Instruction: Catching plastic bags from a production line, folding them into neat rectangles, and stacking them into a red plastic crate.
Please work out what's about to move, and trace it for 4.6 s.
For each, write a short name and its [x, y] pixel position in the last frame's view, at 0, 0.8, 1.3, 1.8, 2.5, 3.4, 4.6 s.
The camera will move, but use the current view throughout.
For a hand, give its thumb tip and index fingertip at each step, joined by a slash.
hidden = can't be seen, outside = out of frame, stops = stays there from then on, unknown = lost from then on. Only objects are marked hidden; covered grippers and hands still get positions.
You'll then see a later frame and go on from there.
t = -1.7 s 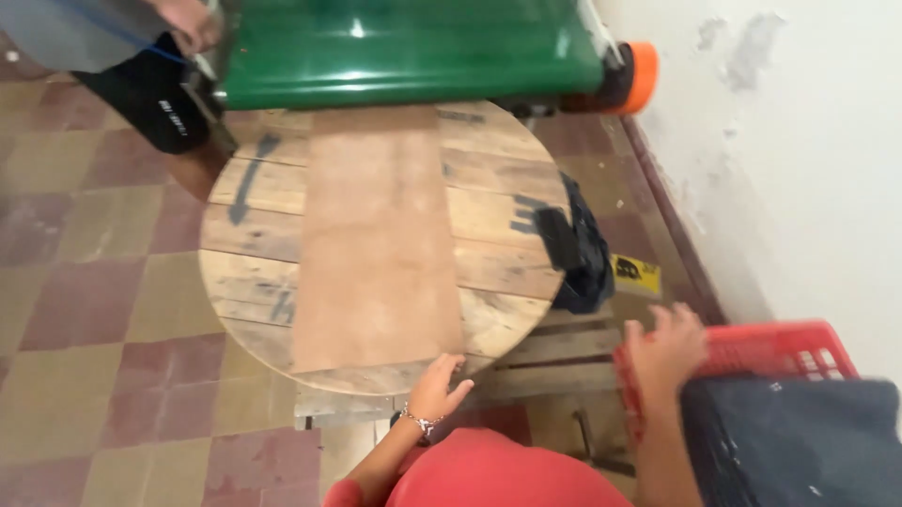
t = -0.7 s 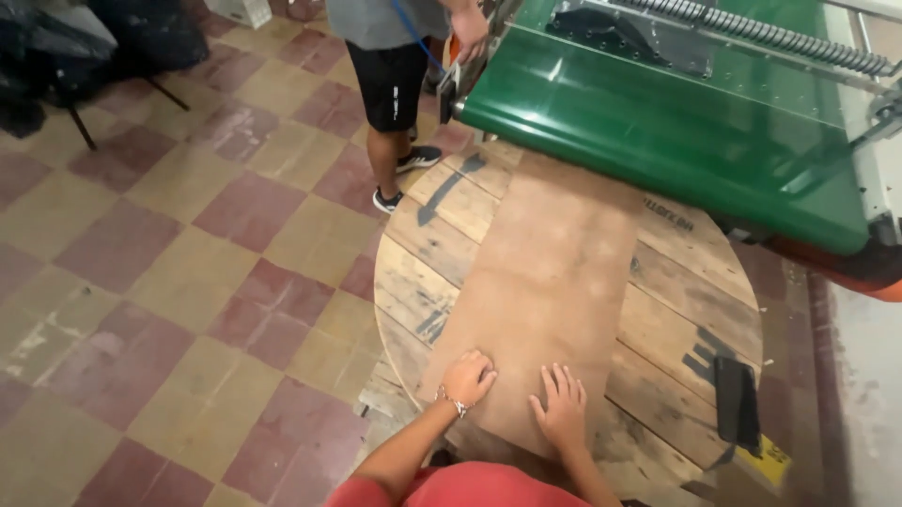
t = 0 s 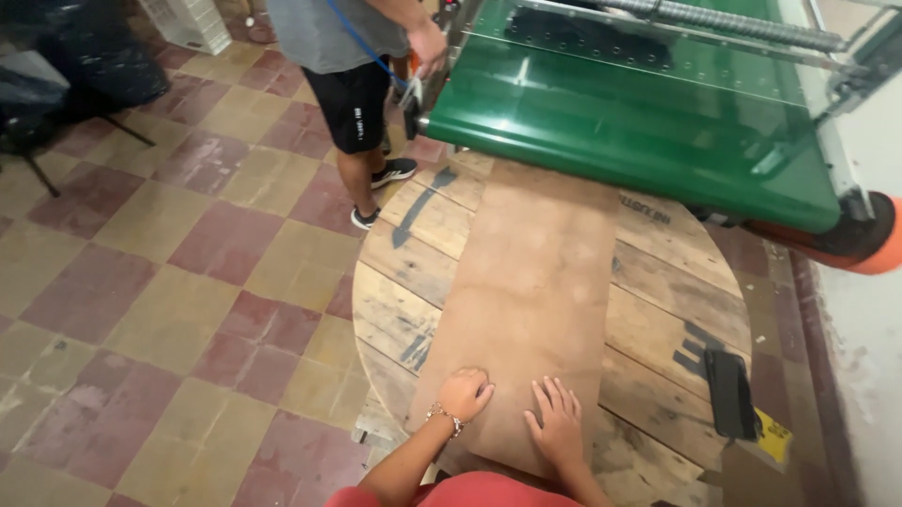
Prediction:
left hand: [493, 386]/[481, 391] [495, 389]/[483, 395] [496, 390]/[484, 395] [496, 390]/[483, 396] [498, 390]/[485, 398] [499, 392]/[485, 399] [529, 287]/[522, 294]

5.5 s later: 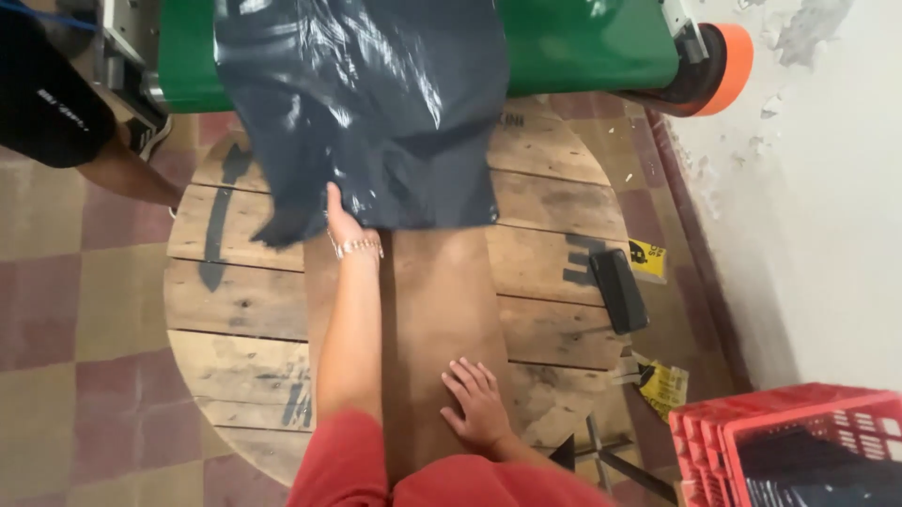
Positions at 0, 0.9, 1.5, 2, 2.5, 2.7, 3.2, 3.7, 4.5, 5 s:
black plastic bag: [366, 99] [373, 457] [389, 269] [382, 281] [390, 310] [393, 320] [386, 328] [387, 316] [384, 306] [391, 322]
left hand: [332, 183]/[344, 182] [217, 335]/[167, 322] [266, 393]/[230, 395] [241, 425]/[246, 433] [251, 466]/[247, 476] [258, 503]/[249, 502] [394, 339]/[378, 303] [384, 311]/[372, 289] [244, 267]/[296, 263] [263, 306]/[253, 304]
right hand: [441, 408]/[442, 375] [594, 476]/[598, 477] [538, 341]/[553, 332] [543, 339]/[552, 324] [557, 392]/[565, 367] [556, 415]/[568, 387] [417, 356]/[414, 319] [444, 206]/[438, 161] [465, 251]/[470, 253] [465, 237]/[469, 223]

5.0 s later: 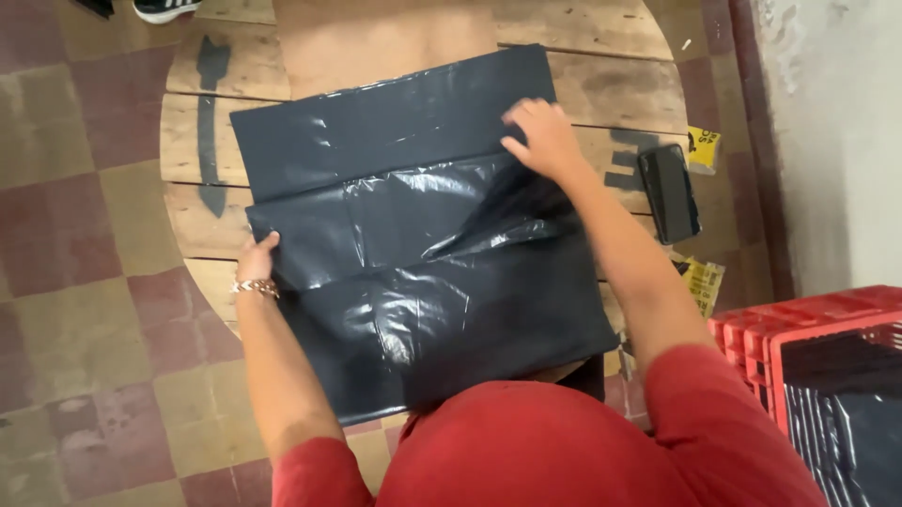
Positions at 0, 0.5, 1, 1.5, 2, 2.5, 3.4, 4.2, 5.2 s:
black plastic bag: [423, 239] [427, 239] [433, 281] [429, 279] [440, 285] [435, 313] [437, 318] [447, 312] [504, 300]
left hand: [288, 227]/[278, 225] [283, 239]/[283, 231] [271, 270]/[276, 271] [347, 208]/[332, 186] [290, 236]/[278, 212] [262, 333]/[252, 331] [425, 362]/[401, 328] [361, 340]/[319, 310] [421, 281]/[425, 295]
right hand: [503, 140]/[508, 122] [473, 102]/[476, 74] [505, 203]/[511, 208] [456, 229]/[456, 209] [528, 171]/[526, 149] [594, 246]/[590, 239] [478, 346]/[485, 297] [538, 278]/[567, 239] [499, 352]/[485, 343]

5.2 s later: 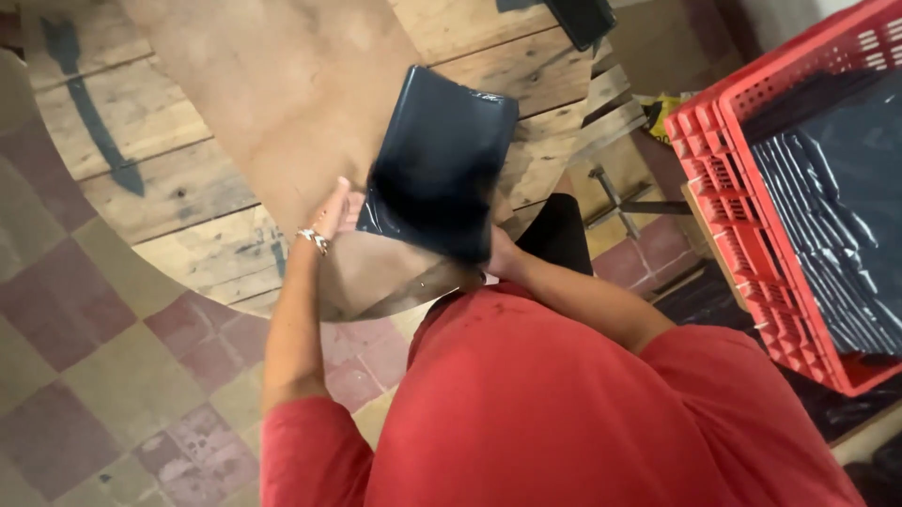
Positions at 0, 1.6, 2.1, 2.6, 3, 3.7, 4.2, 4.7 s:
black plastic bag: [440, 166] outside outside outside outside outside outside outside
left hand: [348, 175]/[369, 195] outside/[882, 186] outside outside [893, 329]/outside [887, 335]/outside [869, 337]/outside [753, 264]/[756, 252]
right hand: [451, 215]/[440, 217] outside unknown

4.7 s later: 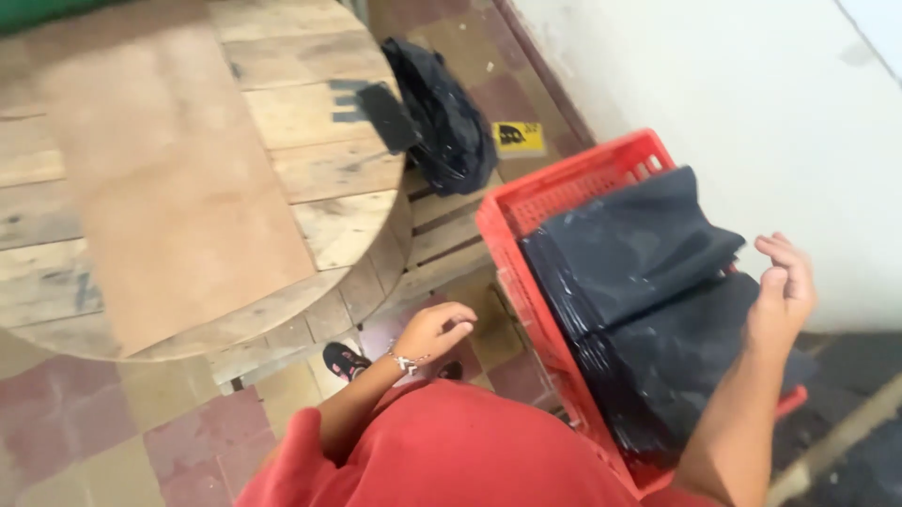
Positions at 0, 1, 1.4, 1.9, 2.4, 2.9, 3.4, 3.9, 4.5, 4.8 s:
black plastic bag: hidden hidden hidden hidden hidden outside outside outside [52, 176] [113, 164]
left hand: [471, 329]/[477, 320] [154, 297]/[157, 291] [134, 253]/[139, 251] [140, 243]/[141, 251] [122, 173]/[125, 179] [57, 54]/[92, 66] outside/[19, 47] [15, 281]/[12, 289] outside [22, 297]/[2, 316]
right hand: [772, 263]/[754, 246] [225, 254]/[218, 231] [227, 245]/[219, 213] [229, 241]/[220, 206] [224, 236]/[216, 201] [216, 219]/[207, 187] [220, 220]/[214, 189] [242, 159]/[274, 120] [280, 130]/[296, 133] [307, 196]/[327, 195]

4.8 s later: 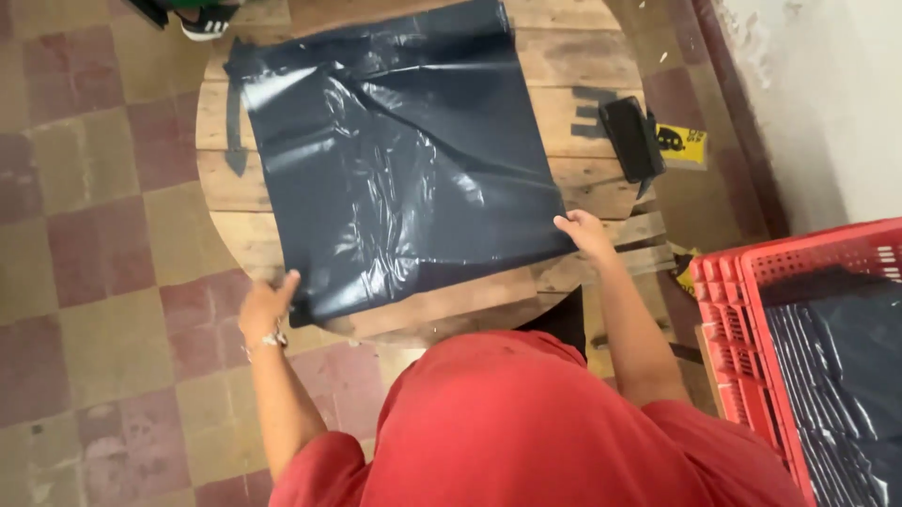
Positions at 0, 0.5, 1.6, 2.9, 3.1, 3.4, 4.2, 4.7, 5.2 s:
black plastic bag: [402, 162] [408, 172] [406, 171] [414, 209] [421, 208] [416, 212] [406, 198] [417, 215] [430, 212]
left hand: [300, 270]/[274, 280] [298, 304]/[295, 310] [420, 175]/[400, 144] [282, 179]/[270, 178] [291, 164]/[266, 153] [325, 168]/[305, 144] [295, 248]/[293, 244] [392, 267]/[374, 249] [349, 256]/[313, 246]
right hand: [554, 217]/[565, 215] [569, 218]/[576, 219] [453, 74]/[454, 37] [492, 179]/[487, 154] [458, 165]/[453, 135] [485, 125]/[483, 101] [546, 186]/[548, 180] [477, 257]/[481, 232] [501, 214]/[515, 174]

